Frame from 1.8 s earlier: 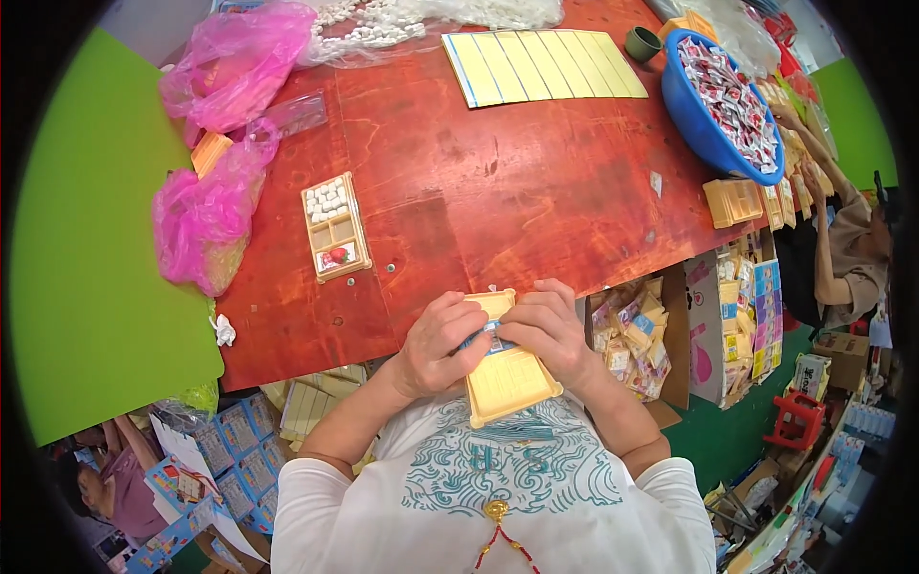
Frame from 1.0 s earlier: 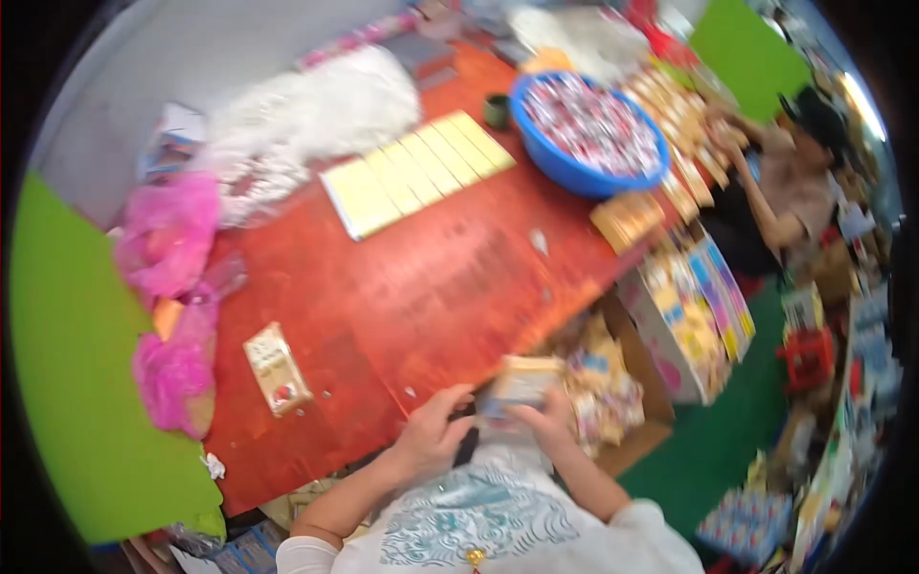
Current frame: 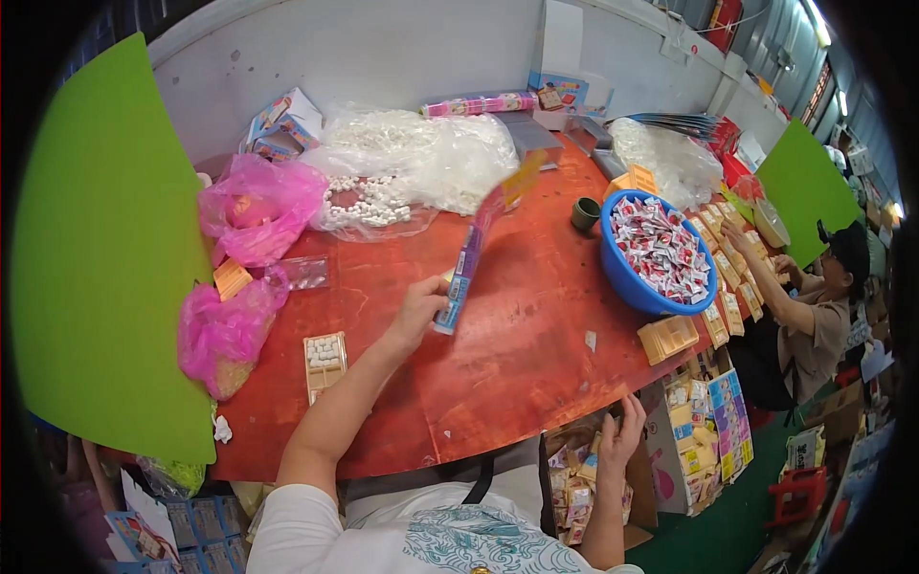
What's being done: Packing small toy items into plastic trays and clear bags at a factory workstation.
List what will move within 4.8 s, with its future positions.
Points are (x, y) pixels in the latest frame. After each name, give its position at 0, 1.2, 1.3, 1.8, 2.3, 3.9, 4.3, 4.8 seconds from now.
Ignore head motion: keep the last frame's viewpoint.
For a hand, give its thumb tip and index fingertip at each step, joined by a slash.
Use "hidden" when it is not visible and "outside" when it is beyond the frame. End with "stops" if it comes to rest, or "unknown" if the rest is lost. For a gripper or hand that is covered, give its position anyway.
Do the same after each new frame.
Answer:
sheet of colorful labels: (481, 230) (493, 332) (494, 332) (494, 356) (491, 356) (487, 344) (499, 357) (499, 357)
purple label strip: hidden hidden hidden hidden hidden (540, 387) (540, 387) (552, 433)
left hand: (445, 304)/(454, 293) (396, 378)/(401, 366) (392, 375)/(398, 366) (399, 383)/(409, 384) (402, 411)/(408, 414) (372, 387)/(379, 371) (362, 381)/(363, 363) (370, 401)/(370, 366)
right hand: (610, 417)/(626, 397) (439, 354)/(440, 350) (438, 355)/(440, 354) (444, 403)/(444, 396) (410, 424)/(419, 413) (388, 406)/(390, 395) (488, 449)/(479, 445) (530, 391)/(537, 370)

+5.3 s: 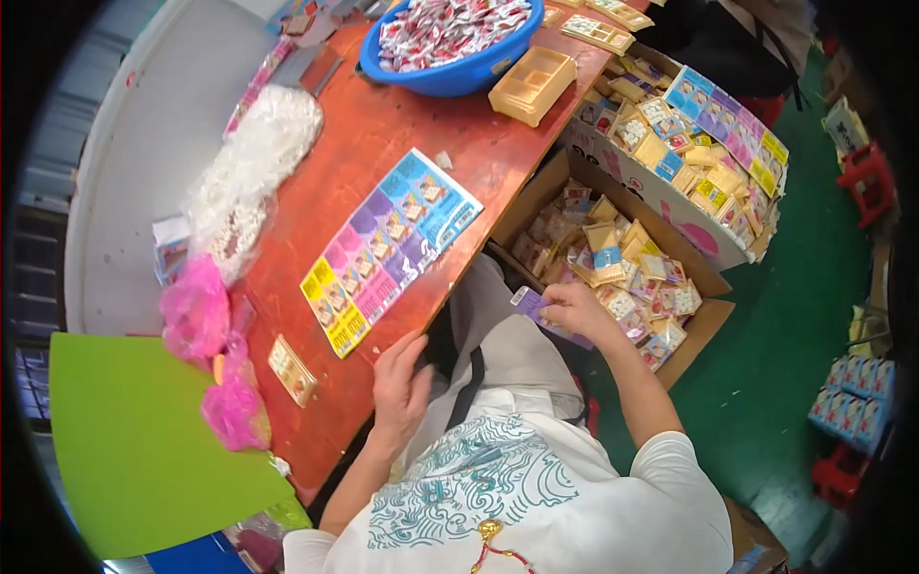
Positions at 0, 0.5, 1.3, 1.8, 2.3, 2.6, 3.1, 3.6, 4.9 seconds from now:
yellow tray filled with white toy pieces: (292, 370) (292, 370) (292, 370) (292, 370) (292, 369) (299, 375) (308, 373) (292, 380) (299, 397)
purple label strip: (550, 316) (435, 374) (302, 376) (307, 370) (305, 370) (313, 374) (321, 372) (311, 385) (320, 397)
left hand: (425, 371)/(416, 337) (384, 379)/(388, 378) (289, 402)/(290, 403) (297, 396)/(294, 398) (334, 378)/(298, 363) (349, 388)/(314, 369) (356, 392)/(320, 369) (332, 394)/(297, 381) (302, 406)/(304, 387)
right hand: (539, 312)/(541, 309) (430, 364)/(415, 356) (309, 351)/(306, 346) (312, 345)/(307, 340) (308, 343)/(303, 338) (296, 337)/(293, 330) (303, 346)/(308, 337) (296, 353)/(299, 352) (328, 367)/(329, 366)

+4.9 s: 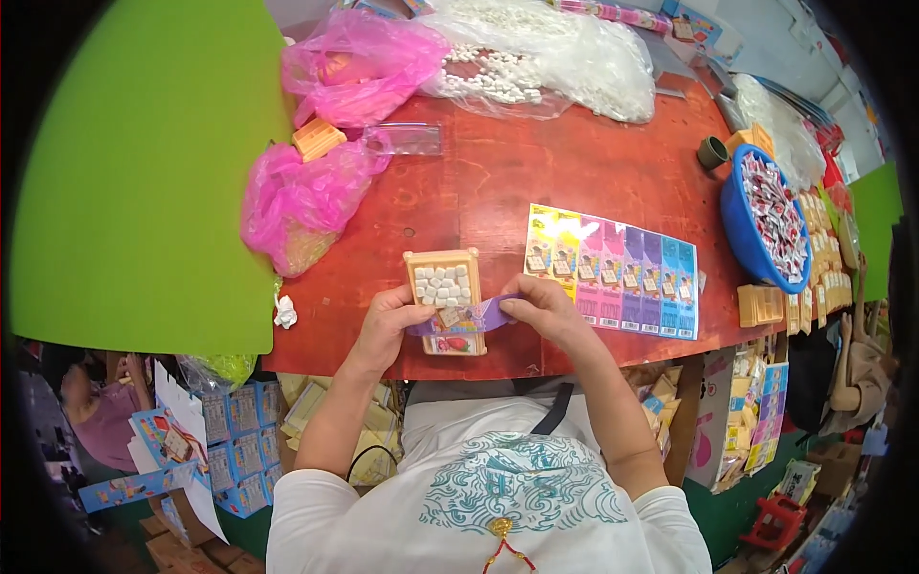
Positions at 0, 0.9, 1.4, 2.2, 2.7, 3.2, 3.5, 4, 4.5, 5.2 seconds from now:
yellow tray filled with white toy pieces: (447, 301) (465, 313) (499, 274) (466, 293) (468, 308) (476, 309) (486, 307) (490, 292) (491, 295) (537, 319)
purple label strip: (457, 319) (469, 333) (484, 290) (476, 307) (477, 317) (489, 322) (498, 312) (504, 303) (503, 302) (544, 328)
left hand: (432, 309)/(447, 290) (448, 316)/(465, 297) (444, 294)/(433, 260) (460, 306)/(463, 283) (466, 311)/(466, 288) (480, 316)/(479, 294) (495, 321)/(495, 305) (475, 305)/(493, 286) (465, 300)/(490, 285) (528, 318)/(533, 300)
right hand: (502, 305)/(497, 302) (480, 316)/(470, 314) (508, 299)/(504, 284) (489, 321)/(493, 303) (523, 292)/(530, 276) (513, 316)/(521, 318) (511, 321)/(516, 319) (503, 331)/(505, 304) (502, 347)/(492, 318) (547, 336)/(545, 315)

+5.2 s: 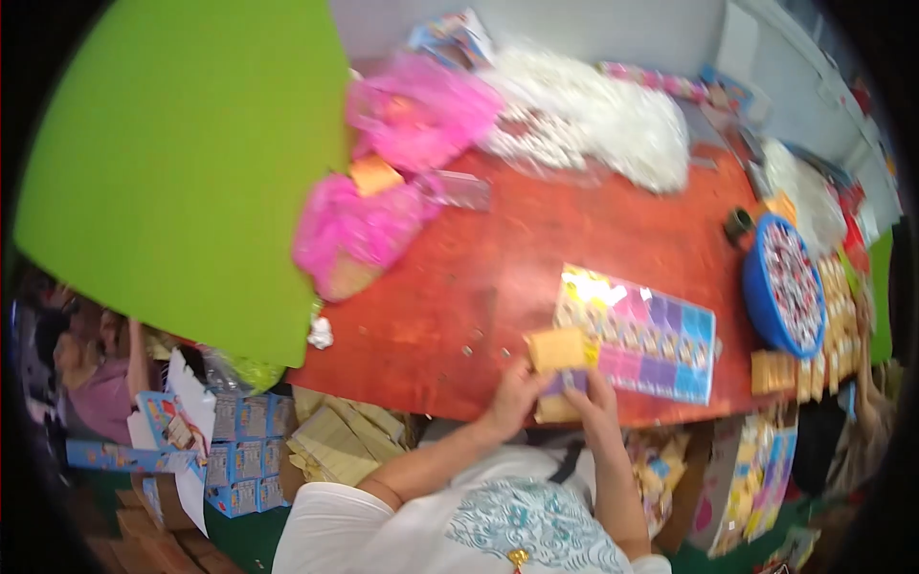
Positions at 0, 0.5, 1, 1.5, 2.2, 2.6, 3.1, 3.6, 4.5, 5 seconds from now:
yellow tray filled with white toy pieces: (560, 373) (629, 424) hidden hidden hidden hidden hidden hidden hidden hidden
purple label strip: (566, 382) (626, 429) hidden hidden hidden hidden hidden hidden hidden hidden
clear plastic lid: (458, 189) (458, 189) (455, 188) (487, 246) (568, 327) (568, 351) (579, 374) (590, 381) (730, 313) hidden
left hand: (552, 371)/(559, 355) (617, 432)/(625, 398) (478, 215)/(480, 194) (509, 265)/(512, 260) (531, 336)/(508, 288) (563, 350)/(554, 297) (576, 390)/(579, 335) (554, 369)/(557, 319) (711, 303)/(710, 295) (716, 283)/(701, 267)
right hand: (568, 390)/(569, 370) (629, 437)/(630, 416) (666, 481)/(669, 477) (708, 466)/(726, 463) (565, 366)/(574, 365) (551, 393)/(551, 384) (577, 368)/(574, 374) (606, 365)/(601, 375) (739, 367)/(742, 369) (718, 345)/(728, 339)

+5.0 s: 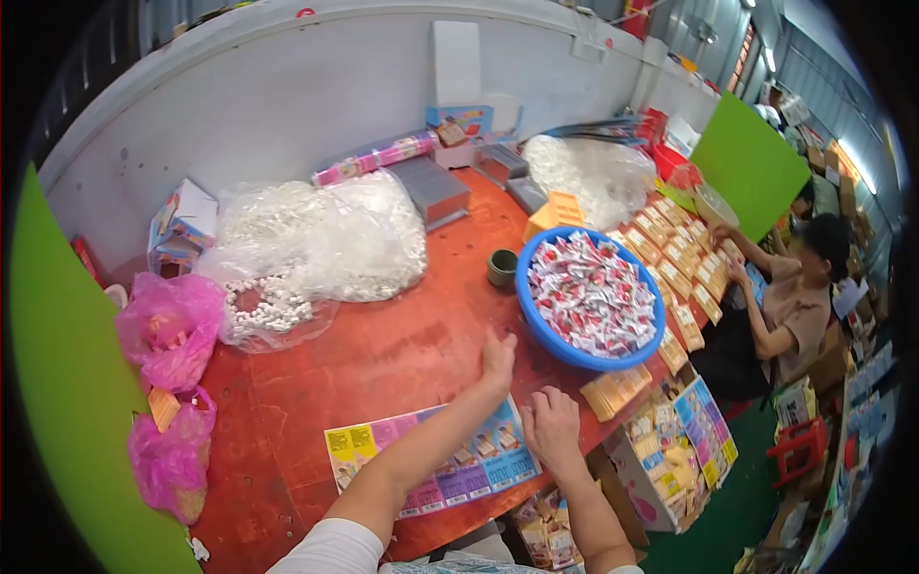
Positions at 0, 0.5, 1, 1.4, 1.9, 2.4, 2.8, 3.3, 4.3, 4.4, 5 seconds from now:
sheet of colorful labels: (434, 456) (434, 456) (434, 456) (434, 456) (434, 456) (434, 456) (434, 456) (433, 459) (404, 523) (397, 519) (397, 519)
stack of empty yellow trays: (162, 409) (162, 409) (162, 409) (162, 409) (162, 409) (163, 391) (168, 405) (167, 439) (317, 497) (326, 497) (336, 496)
left hand: (516, 338)/(497, 327) (420, 365)/(417, 341) (362, 366)/(365, 352) (361, 361)/(364, 346) (201, 332)/(202, 329) (171, 400)/(168, 390) (171, 410)/(158, 393) (172, 467)/(146, 436) (313, 520)/(303, 478) (321, 517)/(309, 473) (332, 505)/(345, 465)
right hand: (532, 412)/(539, 401) (472, 353)/(475, 341) (437, 225)/(433, 209) (271, 327)/(245, 287) (253, 365)/(228, 349) (193, 411)/(180, 402) (204, 431)/(192, 423) (369, 449)/(363, 418) (391, 496)/(385, 466) (364, 500)/(358, 467) (360, 478)/(348, 455)

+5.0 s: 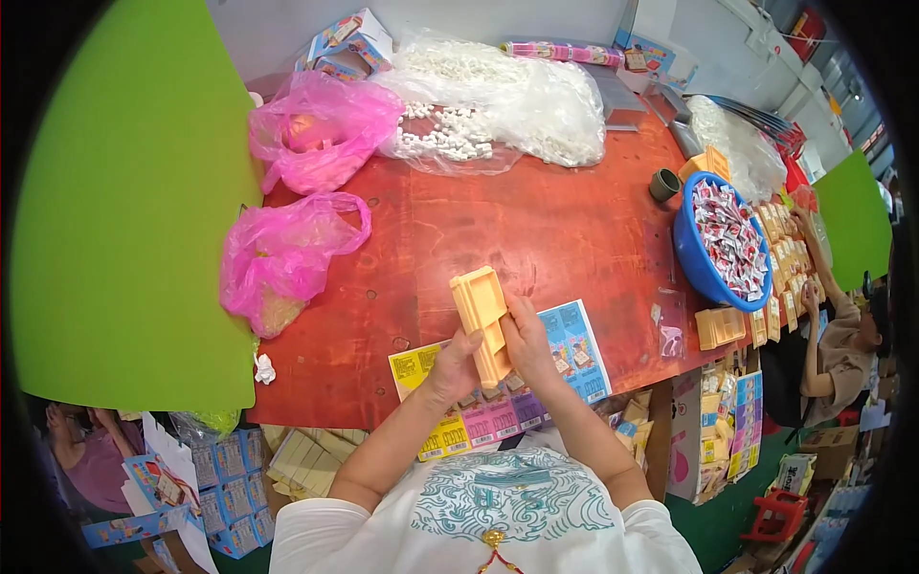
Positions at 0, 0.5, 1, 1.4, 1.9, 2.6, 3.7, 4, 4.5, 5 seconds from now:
stack of empty yellow trays: (484, 326) (497, 313) (526, 282) (545, 241) (539, 238) (527, 246) (501, 286) (489, 289) (500, 293) (504, 291)
empty yellow plastic tray: hidden hidden (548, 282) (611, 223) stops
empty yellow plastic tray: hidden hidden hidden hidden (550, 243) (542, 219) stops
empty yellow plastic tray: hidden hidden hidden hidden hidden (539, 238) (481, 223) stops
empty yellow plastic tray: hidden hidden hidden hidden hidden hidden hidden (520, 282) (507, 261) (511, 238)
left hand: (479, 334)/(493, 299) (504, 329)/(504, 287) (535, 283)/(537, 250) (554, 243)/(540, 212) (550, 239)/(541, 208) (530, 245)/(521, 210) (496, 280)/(488, 240) (485, 285)/(488, 245) (500, 298)/(485, 244) (501, 295)/(481, 242)
right hand: (501, 318)/(495, 291) (505, 305)/(505, 297) (555, 263)/(550, 268) (605, 211)/(609, 215) (559, 216)/(560, 225) (539, 222)/(537, 232) (507, 257)/(507, 267) (526, 254)/(524, 266) (514, 269)/(515, 269) (504, 276)/(506, 280)

